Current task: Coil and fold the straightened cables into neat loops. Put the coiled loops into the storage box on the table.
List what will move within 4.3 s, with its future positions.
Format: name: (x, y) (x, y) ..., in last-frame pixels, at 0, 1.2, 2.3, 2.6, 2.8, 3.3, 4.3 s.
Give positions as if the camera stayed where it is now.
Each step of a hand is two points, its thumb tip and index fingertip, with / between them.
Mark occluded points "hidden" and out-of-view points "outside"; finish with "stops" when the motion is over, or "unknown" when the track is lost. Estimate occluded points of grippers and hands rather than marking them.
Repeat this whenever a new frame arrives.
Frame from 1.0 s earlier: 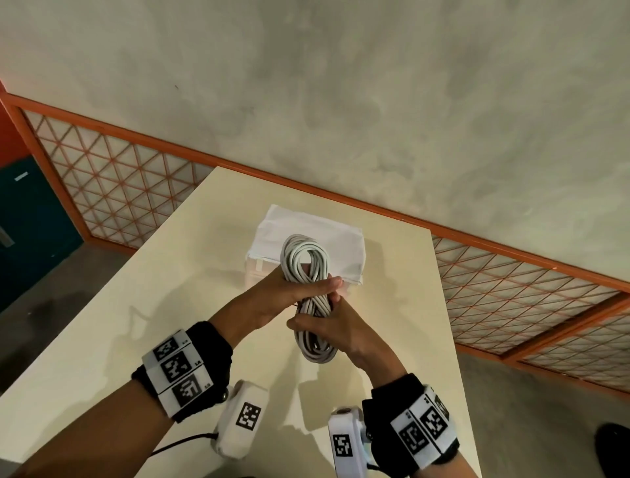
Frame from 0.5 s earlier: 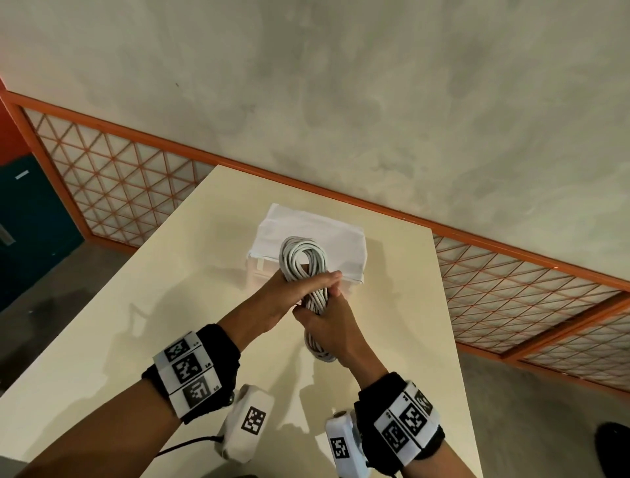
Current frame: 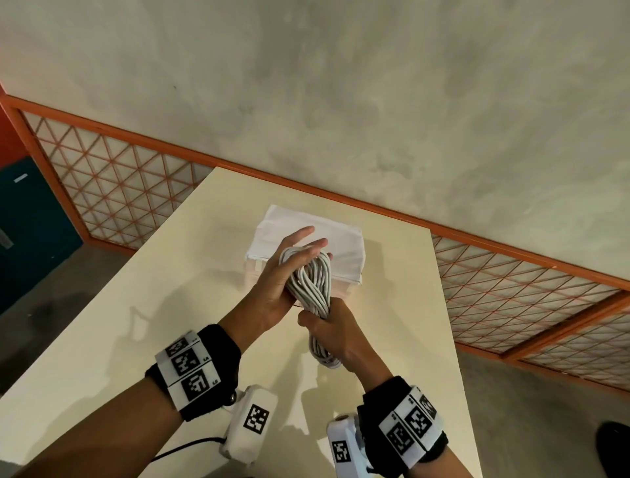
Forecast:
coiled white cable: (316, 304) (315, 318) (321, 338) (330, 339) (334, 338) (323, 314) (305, 308)
clear plastic storage box drawer: hidden hidden (302, 291) (302, 291) (301, 292) (291, 307) (276, 309)
left hand: (321, 249)/(321, 235) (322, 271)/(306, 271) (303, 275)/(309, 293) (277, 282)/(293, 295) (282, 284)/(296, 297) (273, 306)/(285, 320) (270, 322)/(279, 333)
right hand: (302, 315)/(310, 319) (298, 335)/(309, 338) (307, 341)/(316, 352) (318, 342)/(327, 354) (321, 341)/(330, 352) (311, 323)/(322, 330) (291, 315)/(299, 320)

